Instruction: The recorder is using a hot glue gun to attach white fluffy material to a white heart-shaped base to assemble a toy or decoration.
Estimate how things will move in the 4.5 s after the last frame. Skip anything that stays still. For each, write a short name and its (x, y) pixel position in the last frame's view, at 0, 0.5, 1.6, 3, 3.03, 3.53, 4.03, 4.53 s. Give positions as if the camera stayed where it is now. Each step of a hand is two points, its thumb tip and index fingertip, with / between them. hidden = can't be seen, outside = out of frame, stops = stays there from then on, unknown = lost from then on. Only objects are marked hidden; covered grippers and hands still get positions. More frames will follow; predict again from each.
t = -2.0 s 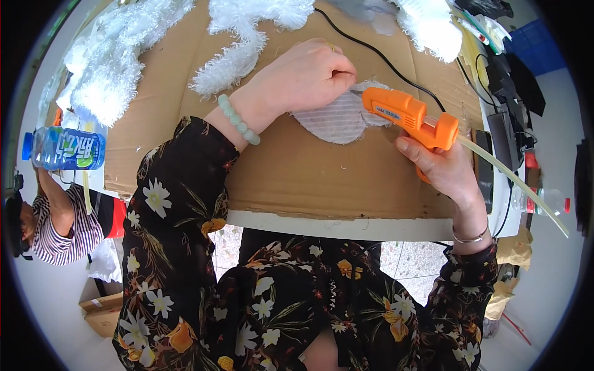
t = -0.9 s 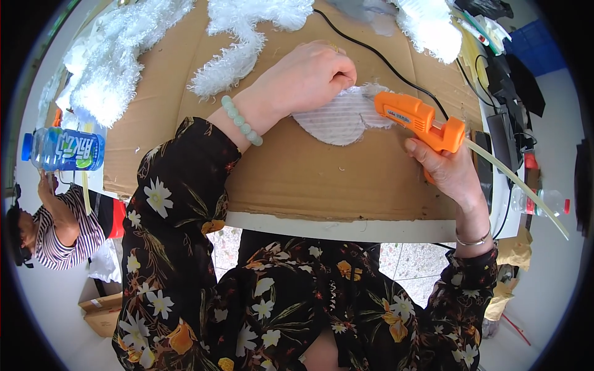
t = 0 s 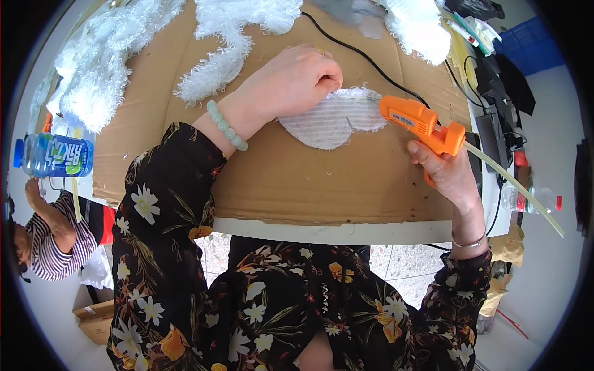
orange hot glue gun: (424, 125) (425, 125) (469, 96) (494, 126) (495, 126) (490, 125) (490, 123) (501, 124)
white striped fabric base: (329, 119) (328, 117) (397, 114) (433, 145) (432, 145) (423, 147) (428, 142) (430, 142)
left hand: (330, 81)/(328, 85) (326, 79)/(324, 85) (390, 96)/(383, 89) (415, 93)/(428, 76) (409, 93)/(420, 77) (405, 108)/(417, 112) (409, 102)/(423, 110) (410, 102)/(426, 110)
right hand: (410, 146)/(416, 140) (412, 146)/(418, 141) (466, 93)/(450, 92) (493, 119)/(478, 117) (493, 119)/(478, 117) (488, 119)/(471, 117) (489, 118)/(472, 116) (501, 119)/(484, 114)

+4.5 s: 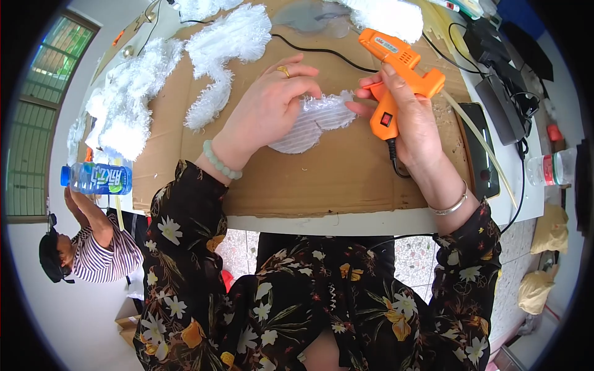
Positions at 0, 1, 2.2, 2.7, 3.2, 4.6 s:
orange hot glue gun: (400, 72) (360, 126) (347, 128) (340, 129) (337, 135) (323, 147)
white striped fabric base: (313, 121) (286, 136) (284, 139) (283, 140) (279, 142) (276, 146)
left hand: (293, 95)/(312, 95) (290, 104)/(289, 108) (277, 116)/(287, 116) (276, 118)/(281, 120) (270, 120)/(276, 122) (274, 122)/(285, 101)
right hand: (392, 67)/(375, 71) (344, 147)/(357, 143) (334, 149)/(347, 143) (327, 149)/(342, 146) (324, 156)/(341, 149) (311, 171)/(332, 161)

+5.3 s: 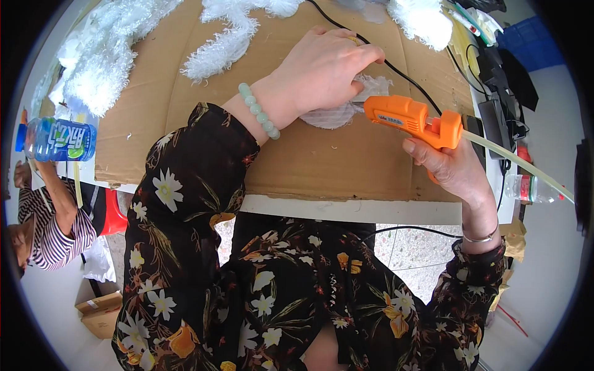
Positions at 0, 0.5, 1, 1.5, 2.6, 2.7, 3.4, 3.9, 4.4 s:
orange hot glue gun: (415, 120) (475, 124) (519, 150) hidden (527, 149) (527, 149) (521, 146) (522, 148) (522, 136)
white striped fabric base: (345, 110) (365, 103) (405, 111) (429, 112) (434, 118) (433, 116) (431, 112) (443, 103) (446, 104)
left hand: (353, 81)/(372, 58) (378, 71)/(392, 57) (437, 83)/(439, 82) (452, 94)/(451, 95) (453, 99)/(453, 102) (450, 97)/(451, 100) (435, 90)/(447, 90) (436, 109)/(435, 105) (435, 116)/(438, 111)
right hand: (405, 144)/(414, 139) (473, 138)/(459, 143) (525, 155)/(505, 171) unknown

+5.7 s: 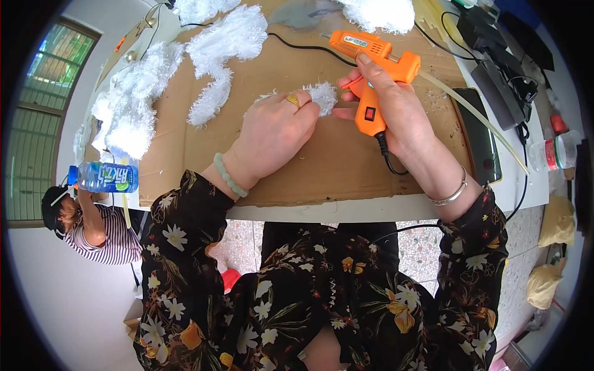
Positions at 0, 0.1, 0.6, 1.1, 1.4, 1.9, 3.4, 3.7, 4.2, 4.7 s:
orange hot glue gun: (375, 63) (377, 61) (353, 58) (346, 60) (368, 55) (389, 48) (370, 51) (380, 41) (412, 33) (480, 37)
white striped fabric base: (320, 97) (319, 96) (314, 99) (313, 98) (318, 102) (332, 88) (307, 97) (296, 112) (307, 114) (265, 128)
left hand: (311, 116)/(308, 116) (307, 111)/(304, 111) (301, 109)/(298, 110) (294, 107)/(295, 102) (304, 103)/(307, 97) (328, 97)/(323, 97) (328, 153)/(320, 121) (303, 107)/(298, 95) (303, 98)/(322, 91) (217, 106)/(219, 91)
right hand: (364, 56)/(351, 71) (366, 56)/(352, 69) (339, 55)/(332, 71) (333, 57)/(327, 70) (357, 50)/(346, 63) (380, 42)/(365, 53) (359, 48)/(348, 59) (373, 37)/(356, 47) (405, 25)/(385, 32) (479, 20)/(455, 13)

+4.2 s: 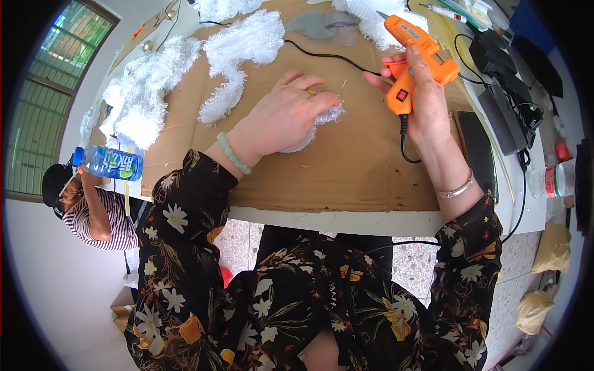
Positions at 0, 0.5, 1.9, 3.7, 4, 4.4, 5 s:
orange hot glue gun: (418, 56) (480, 61) (258, 156) (253, 158) (251, 155) (247, 150) (261, 151)
white striped fabric base: (316, 122) (276, 132) (245, 143) (241, 149) (240, 151) (240, 150) (245, 146)
left hand: (313, 108)/(331, 103) (233, 106)/(236, 93) (217, 143)/(219, 144) (216, 148)/(221, 148) (217, 148)/(219, 147) (218, 145)/(218, 143) (220, 153)/(218, 151)
right hand: (412, 48)/(393, 53) (481, 45)/(459, 38) (253, 176)/(261, 167) (249, 176)/(259, 168) (246, 172)/(256, 163) (242, 166)/(253, 157) (256, 168)/(266, 161)

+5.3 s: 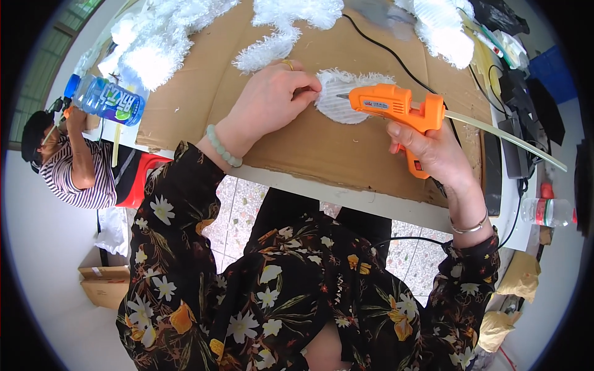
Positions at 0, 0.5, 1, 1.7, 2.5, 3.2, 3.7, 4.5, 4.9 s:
orange hot glue gun: (397, 108) (410, 108) (402, 108) (389, 110) (393, 113) (396, 112) (400, 113) (408, 119) (412, 116)
white striped fabric base: (345, 93) (356, 93) (356, 91) (354, 92) (357, 89) (359, 88) (365, 89) (365, 91) (372, 89)
left hand: (313, 94)/(312, 92) (314, 85)/(318, 80) (322, 88)/(327, 87) (321, 100)/(327, 89) (326, 93)/(322, 87) (332, 100)/(327, 86) (336, 96)/(329, 87) (332, 88)/(325, 88) (346, 98)/(344, 76)
right hand: (390, 125)/(390, 121) (402, 128)/(400, 121) (394, 127)/(393, 120) (381, 131)/(384, 128) (388, 136)/(389, 127) (391, 133)/(391, 125) (394, 135)/(395, 127) (401, 141)/(403, 132) (407, 138)/(406, 128)

